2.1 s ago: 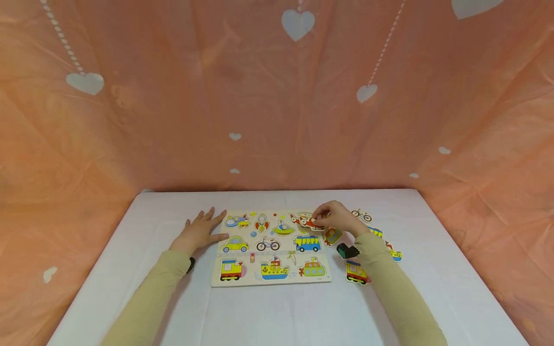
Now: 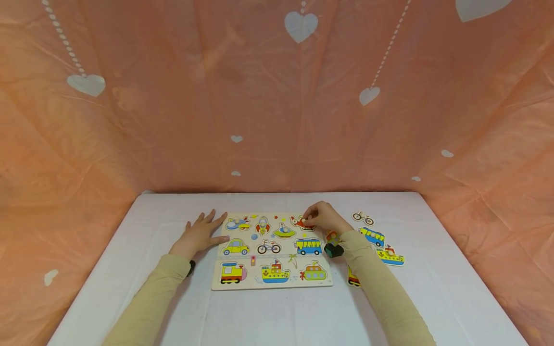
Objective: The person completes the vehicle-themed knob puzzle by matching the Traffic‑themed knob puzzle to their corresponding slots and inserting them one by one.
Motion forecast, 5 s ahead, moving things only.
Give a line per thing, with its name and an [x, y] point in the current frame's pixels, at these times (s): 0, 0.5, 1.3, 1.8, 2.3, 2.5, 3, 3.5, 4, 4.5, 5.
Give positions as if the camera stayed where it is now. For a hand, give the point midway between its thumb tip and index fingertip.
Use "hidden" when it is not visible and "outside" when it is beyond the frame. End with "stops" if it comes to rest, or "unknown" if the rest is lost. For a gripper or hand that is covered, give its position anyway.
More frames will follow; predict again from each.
right hand: [299, 222] [300, 222] [301, 221] [309, 219] [317, 218] [320, 218] [325, 217] [331, 216] stops

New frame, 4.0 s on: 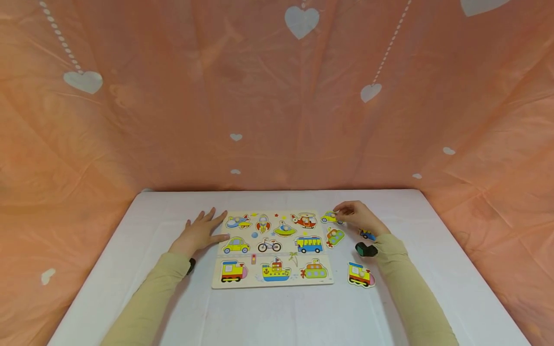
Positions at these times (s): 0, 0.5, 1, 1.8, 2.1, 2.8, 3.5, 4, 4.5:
yellow car puzzle piece: [332, 218] [332, 218] [331, 218] [331, 219] [331, 219] [333, 218] [319, 219] [307, 221] [291, 225]
right hand: [332, 215] [330, 217] [330, 217] [329, 217] [329, 217] [332, 216] [317, 218] [304, 219] [289, 223]

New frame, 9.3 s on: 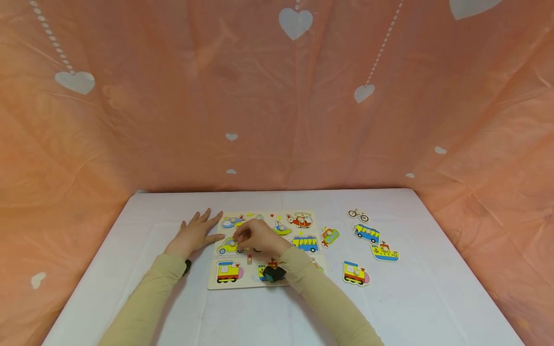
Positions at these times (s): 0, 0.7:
right hand: [232, 244] [247, 234]

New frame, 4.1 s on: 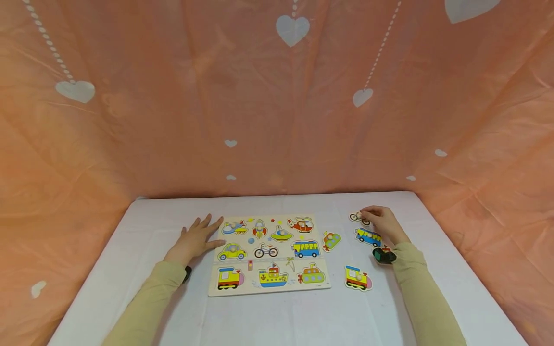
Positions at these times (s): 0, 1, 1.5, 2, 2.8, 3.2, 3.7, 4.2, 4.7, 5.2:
bicycle puzzle piece: [360, 219] [360, 218] [359, 218] [357, 218] [323, 224] [302, 229] [285, 234] [272, 244] [266, 251] [265, 252]
right hand: [358, 212] [355, 217] [355, 217] [353, 215] [318, 223] [297, 229] [280, 233] [267, 243] [261, 250] [260, 252]

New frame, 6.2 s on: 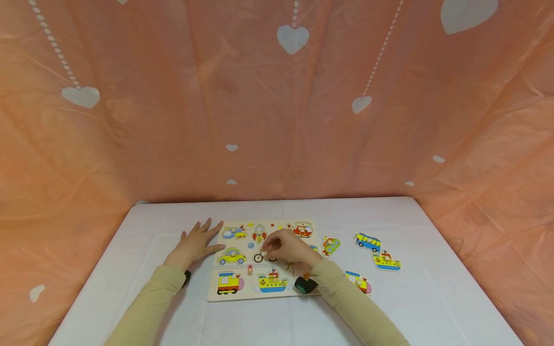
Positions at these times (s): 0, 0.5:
right hand: [261, 254] [270, 244]

